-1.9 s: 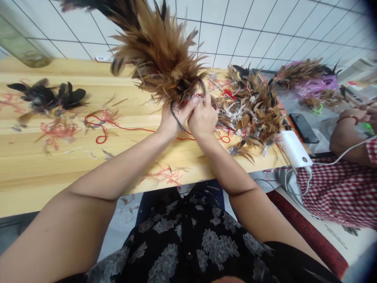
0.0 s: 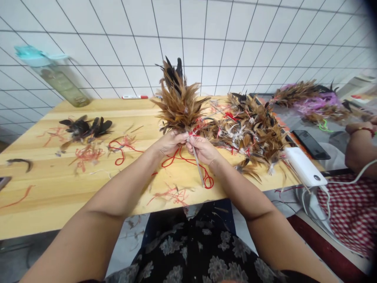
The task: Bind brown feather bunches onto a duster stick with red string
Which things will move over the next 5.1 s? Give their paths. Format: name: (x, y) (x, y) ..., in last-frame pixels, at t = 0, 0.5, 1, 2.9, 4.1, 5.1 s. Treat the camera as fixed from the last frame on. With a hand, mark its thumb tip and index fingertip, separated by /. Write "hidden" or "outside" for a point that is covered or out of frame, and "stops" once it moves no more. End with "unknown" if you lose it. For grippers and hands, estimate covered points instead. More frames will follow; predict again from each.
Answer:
brown feather duster on a stick: (181, 110) (187, 107) (196, 106) (197, 101) (181, 108) (183, 101)
small brown feather bunch: hidden hidden hidden (225, 109) (185, 122) hidden
left hand: (191, 135)/(186, 144) (194, 134)/(188, 135) (194, 133)/(192, 135) (226, 130)/(220, 129) (190, 133)/(181, 134) (195, 133)/(182, 133)

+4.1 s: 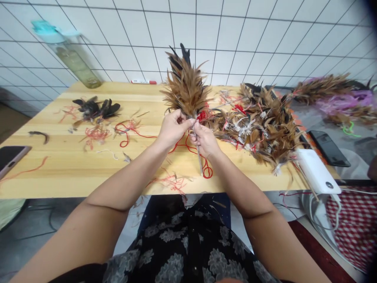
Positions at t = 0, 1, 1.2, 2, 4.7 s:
brown feather duster on a stick: (187, 94) (189, 86) (200, 77) hidden (215, 75)
red string: (184, 143) (184, 143) (183, 132) (186, 130) (190, 123)
left hand: (194, 123)/(185, 123) (199, 122)/(186, 121) (191, 117)/(186, 112) (197, 123)/(193, 128) (215, 146)/(201, 148)

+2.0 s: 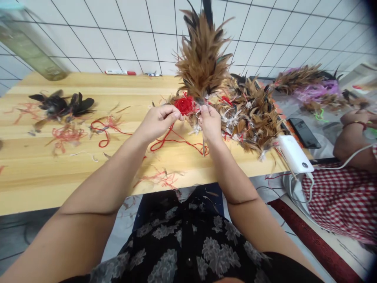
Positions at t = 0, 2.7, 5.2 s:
brown feather duster on a stick: hidden (200, 63) (252, 42)
red string: (174, 124) (176, 115) (143, 129)
left hand: (184, 115)/(181, 121) (204, 138)/(190, 141) (149, 99)/(147, 94)

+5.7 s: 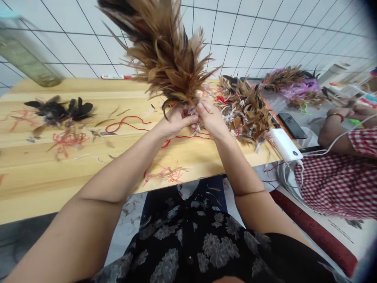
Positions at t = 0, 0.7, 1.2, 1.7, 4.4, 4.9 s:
brown feather duster on a stick: (171, 63) (172, 80) (182, 76) (189, 83) (205, 102) (191, 100)
small brown feather bunch: hidden hidden hidden hidden (164, 91) (189, 130)
right hand: (193, 99)/(189, 109) (197, 106)/(195, 110) (183, 119)/(183, 119) (190, 103)/(195, 121) (207, 125)/(207, 137) unknown

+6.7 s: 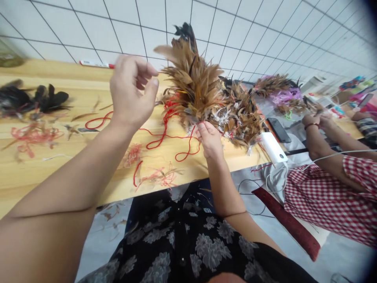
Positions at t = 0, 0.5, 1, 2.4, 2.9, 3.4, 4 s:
brown feather duster on a stick: hidden (194, 83) (187, 90) (258, 67) (188, 64) (197, 71) (182, 130)
red string: (166, 122) (170, 116) (170, 115) (167, 119) (167, 119) (164, 114) (164, 146)
left hand: (166, 83)/(155, 79) (196, 142)/(194, 138) (192, 130)/(192, 134) (149, 96)/(149, 93) (196, 123)/(191, 126) (203, 129)/(192, 136) (191, 115)/(182, 126)

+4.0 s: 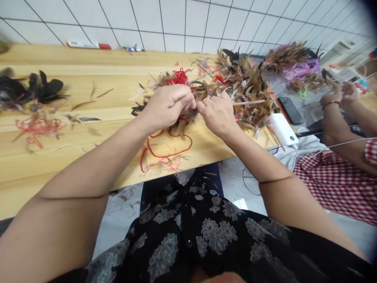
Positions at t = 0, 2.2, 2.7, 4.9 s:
brown feather duster on a stick: (186, 114) (288, 8) outside (145, 30)
red string: (168, 132) (170, 104) stops
left hand: (195, 94)/(185, 109) (119, 54)/(114, 53) (200, 86)/(194, 75) (191, 78)/(187, 89)
right hand: (198, 103)/(199, 113) (264, 64)/(257, 87) (202, 57)/(206, 80) (184, 102)/(179, 91)

